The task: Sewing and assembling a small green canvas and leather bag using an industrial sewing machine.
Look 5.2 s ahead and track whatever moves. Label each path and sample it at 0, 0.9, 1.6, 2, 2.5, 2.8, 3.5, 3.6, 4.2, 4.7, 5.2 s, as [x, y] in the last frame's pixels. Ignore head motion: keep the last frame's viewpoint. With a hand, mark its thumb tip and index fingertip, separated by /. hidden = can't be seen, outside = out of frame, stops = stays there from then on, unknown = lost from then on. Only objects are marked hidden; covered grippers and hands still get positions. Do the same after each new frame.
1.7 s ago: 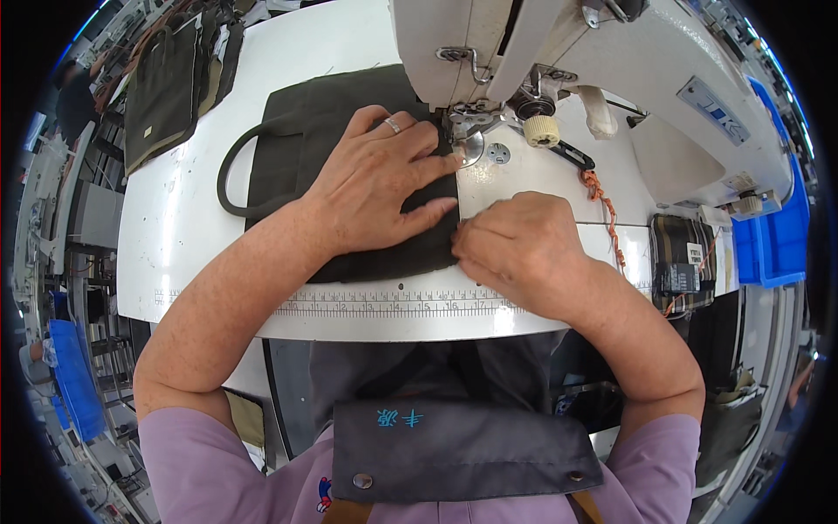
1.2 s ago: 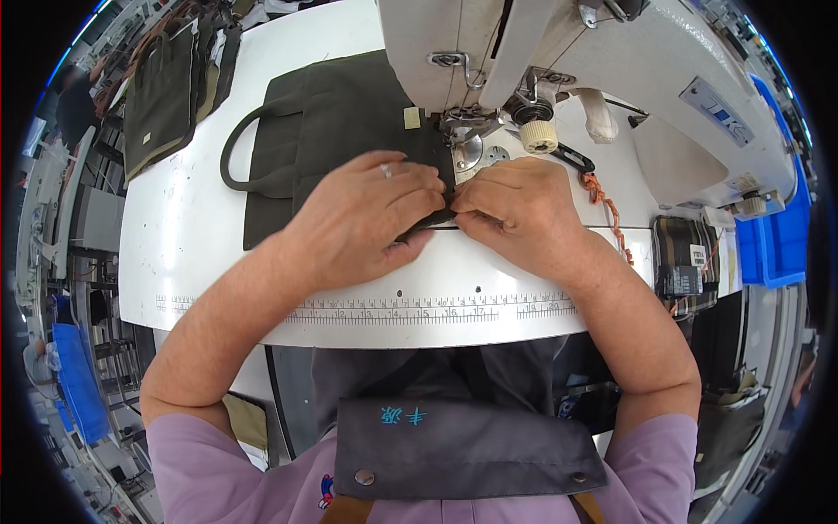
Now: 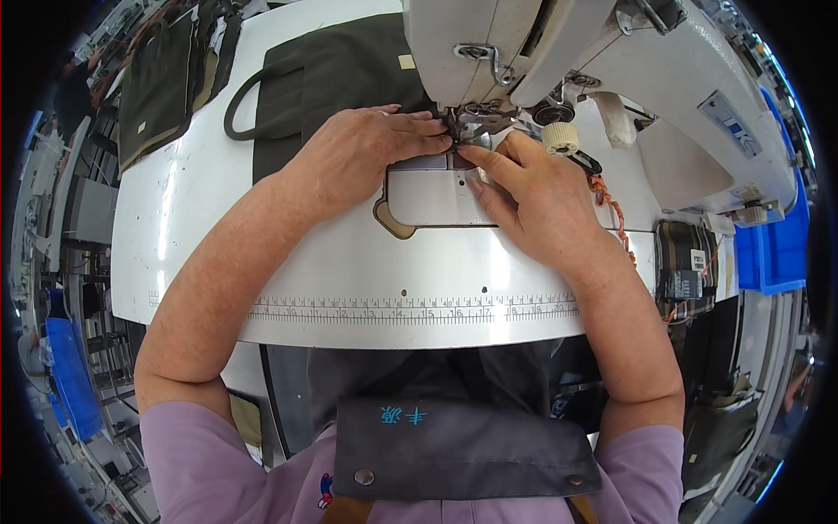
dark green canvas bag panel with handle: [343, 92] [312, 164] [334, 231] [330, 235] [341, 242] [347, 239] [343, 237] [346, 238] [346, 237] [345, 216] [349, 199]
left hand: [374, 146]/[444, 137] [434, 210]/[447, 147] [436, 200]/[448, 153] [433, 198]/[449, 159] [441, 188]/[449, 149] [446, 188]/[453, 145] [438, 232]/[417, 229] [428, 227]/[413, 227] [429, 224]/[449, 195] [431, 201]/[453, 169] [435, 216]/[447, 181]
right hand: [481, 185]/[471, 153] [476, 179]/[469, 154] [477, 177]/[469, 147] [477, 180]/[470, 156] [477, 178]/[476, 155] [479, 177]/[481, 157] [483, 213]/[479, 191] [477, 223]/[471, 203] [471, 258]/[463, 232] [475, 242]/[468, 219] [477, 223]/[470, 199]

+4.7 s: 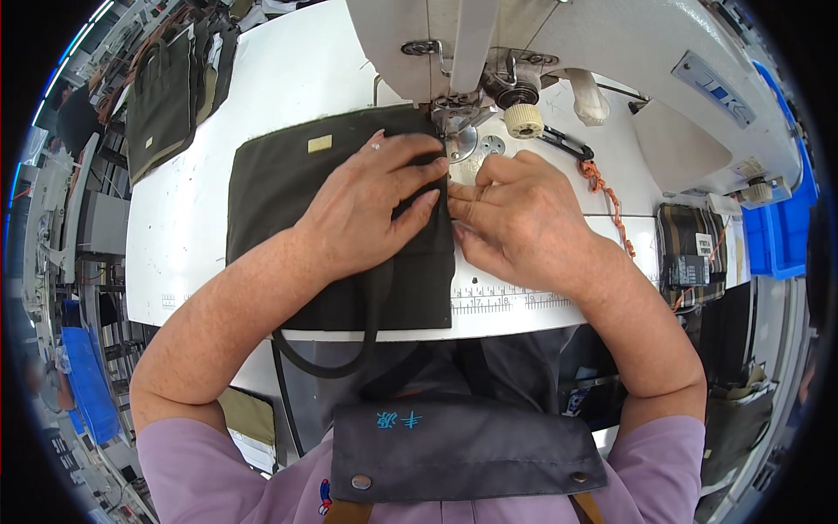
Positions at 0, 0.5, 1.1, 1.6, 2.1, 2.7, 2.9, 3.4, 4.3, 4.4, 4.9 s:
dark green canvas bag panel with handle: [340, 216] [343, 200] [344, 201] [342, 189] [343, 168] [343, 169] [345, 167] [338, 167] [331, 131] [325, 155] [299, 236]
left hand: [423, 197]/[443, 165] [427, 211]/[438, 177] [429, 208]/[440, 173] [426, 195]/[435, 161] [428, 189]/[432, 160] [424, 189]/[422, 182] [428, 217]/[428, 195] [426, 227]/[433, 177] [405, 164]/[422, 129] [392, 198]/[415, 155] [297, 356]/[276, 345]
right hand: [467, 235]/[459, 213] [469, 216]/[461, 193] [481, 195]/[466, 173] [479, 189]/[461, 169] [482, 185]/[467, 161] [478, 210]/[465, 201] [476, 212]/[467, 198] [475, 202]/[462, 182] [472, 177]/[469, 153] [472, 175]/[468, 154] [469, 167]/[461, 145]

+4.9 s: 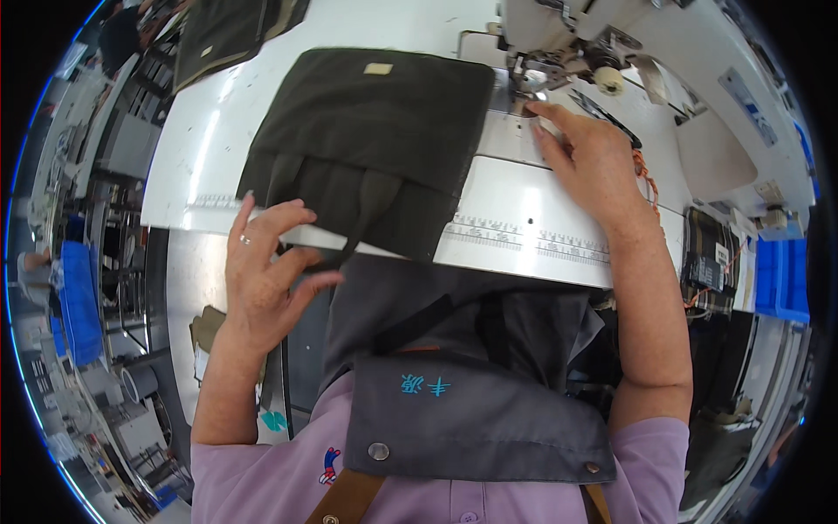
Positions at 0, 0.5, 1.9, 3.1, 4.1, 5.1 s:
dark green canvas bag panel with handle: [367, 151] [366, 140] [245, 330] hidden hidden hidden
left hand: [329, 273]/[312, 255] [318, 256]/[305, 240] [222, 392]/[217, 384] outside outside outside
right hand: [539, 131]/[534, 112] [555, 131]/[544, 108] [595, 108]/[584, 88] [576, 151]/[566, 135] stops

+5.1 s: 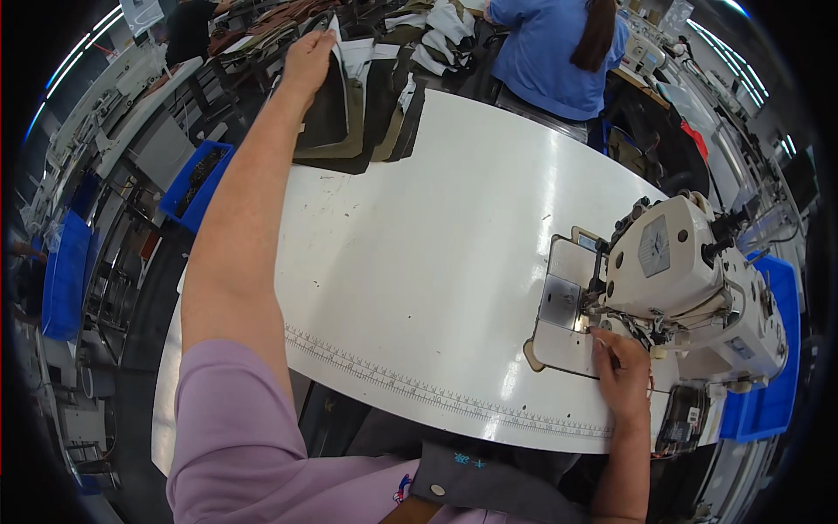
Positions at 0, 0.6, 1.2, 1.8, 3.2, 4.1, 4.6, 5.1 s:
dark green canvas bag panel with handle and olive lining: [318, 105] [305, 127] [301, 111] [326, 349] [451, 358] [460, 347] stops
black thread snips with orange cord: [640, 335] [640, 335] [640, 335] [640, 335] [619, 363] [589, 353] stops
left hand: [332, 35]/[335, 48] [345, 68]/[343, 88] [251, 41]/[265, 37] [332, 195]/[311, 237] [544, 356]/[540, 348] [550, 347]/[548, 339] [546, 339]/[543, 331] [546, 337]/[549, 329]
right hand: [599, 346]/[596, 332] [482, 348]/[468, 317] [329, 180]/[353, 136] [375, 324]/[376, 256] [608, 352]/[607, 338] [577, 355]/[579, 345] stops

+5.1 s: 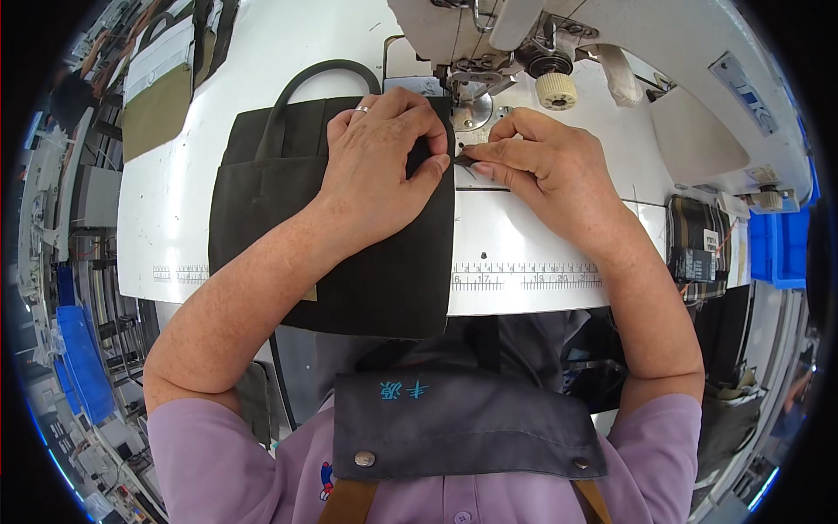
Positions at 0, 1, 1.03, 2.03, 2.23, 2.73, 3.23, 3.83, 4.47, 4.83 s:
dark green canvas bag panel with handle and olive lining: [333, 214] [343, 191] [343, 189] [345, 169] [345, 169] [346, 163] [345, 162] [344, 160] [345, 163] [346, 153]
black thread snips with orange cord: [477, 161] [492, 131] [493, 130] [498, 145] [489, 150] [488, 143] [588, 90] [592, 83] [557, 115] [544, 124]
left hand: [432, 161]/[430, 149] [435, 152]/[443, 122] [436, 149]/[442, 119] [446, 139]/[444, 104] [444, 138]/[445, 100] [441, 135]/[444, 96] unknown
right hand: [482, 168]/[485, 160] [487, 143]/[490, 124] [489, 143]/[493, 124] [493, 144]/[472, 112] [491, 152]/[471, 119] [490, 148]/[474, 113] [538, 76]/[531, 70] [555, 57]/[540, 63] [505, 90]/[502, 94] [497, 110]/[509, 115]

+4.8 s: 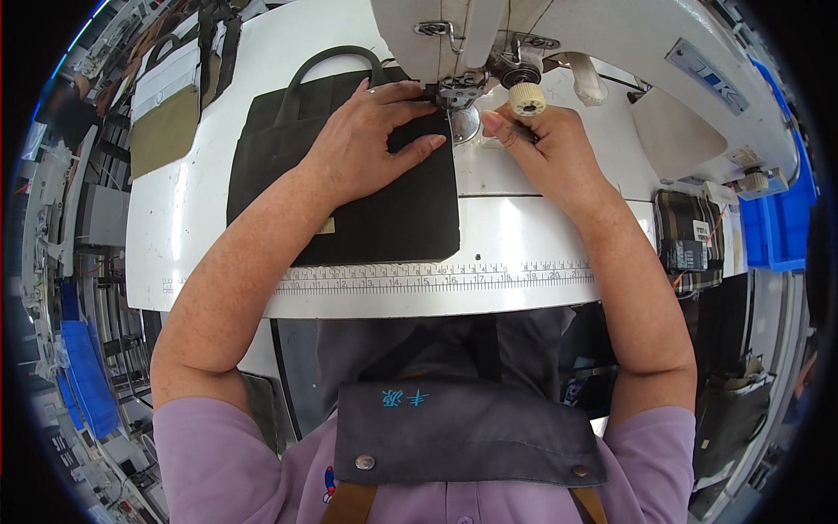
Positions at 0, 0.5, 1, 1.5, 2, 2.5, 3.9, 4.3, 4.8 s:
dark green canvas bag panel with handle and olive lining: [346, 170] [348, 165] [331, 167] [344, 167] [345, 167] [350, 169] [345, 159] [343, 138] [346, 132]
black thread snips with orange cord: [526, 132] [512, 158] [499, 163] [486, 179] [480, 189] [479, 192] [501, 183] [499, 171] [513, 193]
left hand: [435, 142]/[430, 108] [458, 181]/[430, 154] [411, 144]/[401, 154] [425, 175]/[423, 155] [398, 247]/[433, 159] [388, 144]/[411, 164] [415, 237]/[454, 159] [404, 204]/[450, 133] [412, 202]/[428, 187]
right hand: [482, 123]/[496, 127] [482, 158]/[478, 109] [497, 164]/[474, 131] [490, 179]/[464, 153] [474, 190]/[455, 156] [465, 193]/[466, 164] [484, 180]/[464, 147] [480, 169]/[468, 133] [492, 193]/[476, 174]

